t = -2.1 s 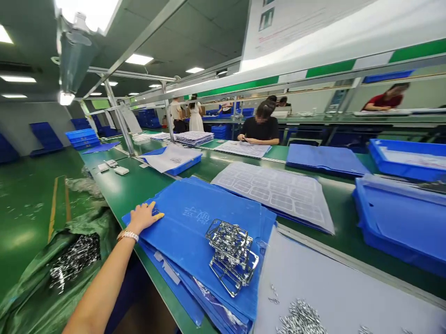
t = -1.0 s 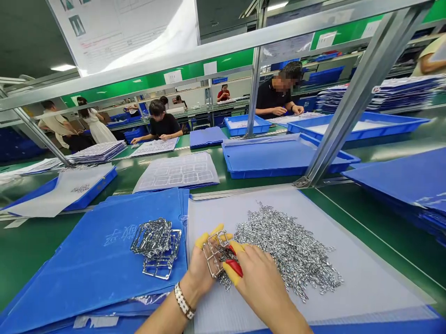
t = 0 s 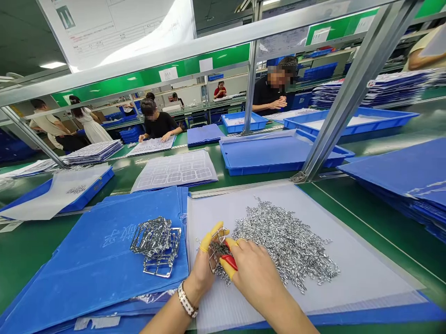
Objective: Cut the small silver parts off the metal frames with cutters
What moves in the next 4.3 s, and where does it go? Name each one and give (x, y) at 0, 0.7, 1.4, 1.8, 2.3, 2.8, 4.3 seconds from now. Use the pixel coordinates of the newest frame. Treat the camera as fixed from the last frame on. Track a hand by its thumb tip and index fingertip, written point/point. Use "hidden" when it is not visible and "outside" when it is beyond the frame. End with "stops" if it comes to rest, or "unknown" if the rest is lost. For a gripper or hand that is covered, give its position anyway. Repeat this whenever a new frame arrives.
red-handled cutters: (229, 258) (235, 249) (237, 258) (234, 258) (228, 264) (227, 265) (225, 270)
left hand: (213, 234)/(220, 224) (209, 230)/(226, 228) (202, 227)/(220, 225) (203, 228)/(220, 226) (199, 227)/(216, 222) (199, 226)/(213, 221) (200, 226)/(214, 218)
right hand: (229, 256)/(227, 245) (236, 247)/(237, 240) (238, 255)/(240, 250) (236, 255)/(238, 250) (231, 262)/(230, 253) (233, 264)/(229, 254) (220, 266)/(216, 247)

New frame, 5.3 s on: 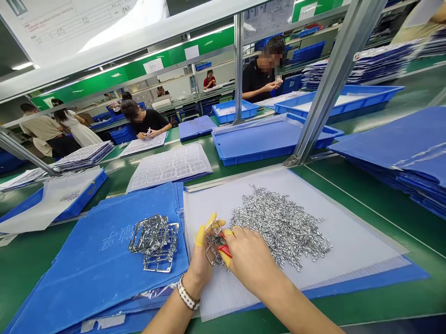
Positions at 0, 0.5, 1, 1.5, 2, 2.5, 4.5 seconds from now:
red-handled cutters: (224, 247) (233, 239) (233, 239) (235, 242) (232, 247) (226, 256) (179, 235)
left hand: (203, 225)/(216, 216) (204, 225)/(220, 220) (206, 225)/(222, 221) (200, 222)/(219, 219) (198, 223)/(216, 219) (193, 221)/(210, 216) (143, 228)/(140, 219)
right hand: (226, 246)/(227, 238) (230, 239)/(234, 233) (230, 239)/(234, 233) (234, 241)/(236, 235) (235, 245)/(236, 242) (229, 254)/(228, 246) (169, 239)/(178, 221)

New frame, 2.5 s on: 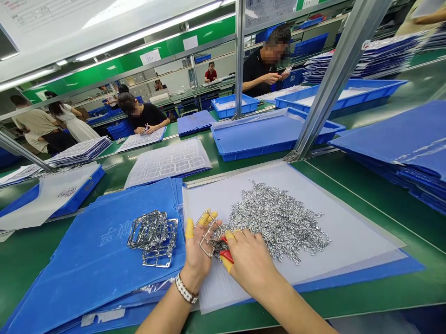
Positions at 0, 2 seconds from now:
red-handled cutters: (225, 251) (178, 231)
left hand: (192, 216)/(209, 211) (141, 224)/(138, 215)
right hand: (228, 249)/(228, 241) (168, 234)/(177, 217)

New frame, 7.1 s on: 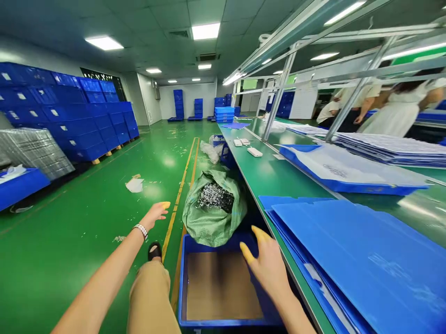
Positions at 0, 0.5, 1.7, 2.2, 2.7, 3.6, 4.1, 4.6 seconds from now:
green woven sack of scrap: (214, 208) (213, 196) (221, 162) (226, 176) (219, 177) (217, 180) (236, 162) (239, 164)
left hand: (168, 204)/(169, 204) (194, 187)/(193, 190) (192, 154)/(195, 158) (184, 172)/(187, 177) (186, 176)/(187, 179) (200, 196)/(207, 193) (226, 183)/(227, 182) (216, 196)/(218, 196)
right hand: (243, 244)/(250, 228) (238, 190)/(237, 189) unknown

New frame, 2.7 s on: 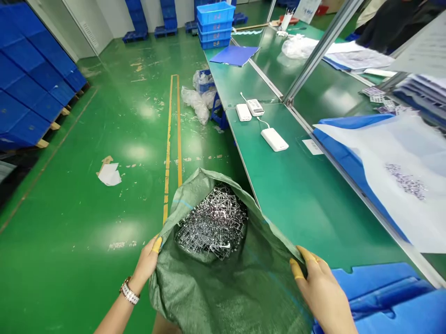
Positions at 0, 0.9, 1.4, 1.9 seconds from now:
green woven sack of scrap: (223, 260) (218, 260) (259, 252) (270, 274)
left hand: (162, 238)/(166, 233) (193, 244)/(201, 232) (233, 253)/(234, 241) (216, 245)/(217, 236)
right hand: (293, 259)/(295, 247) (296, 297)/(311, 276) (246, 263)/(245, 239) (358, 309)/(356, 287)

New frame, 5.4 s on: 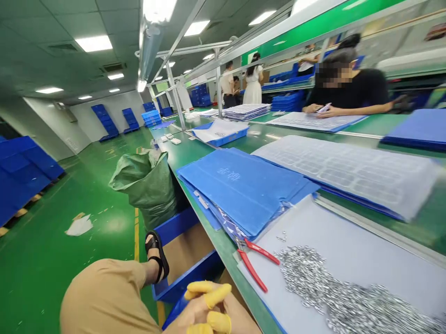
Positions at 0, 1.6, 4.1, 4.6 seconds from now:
translucent white cover sheet: (345, 169) (345, 169) outside hidden
left hand: (211, 313)/(226, 292) (246, 144)/(246, 145) outside outside

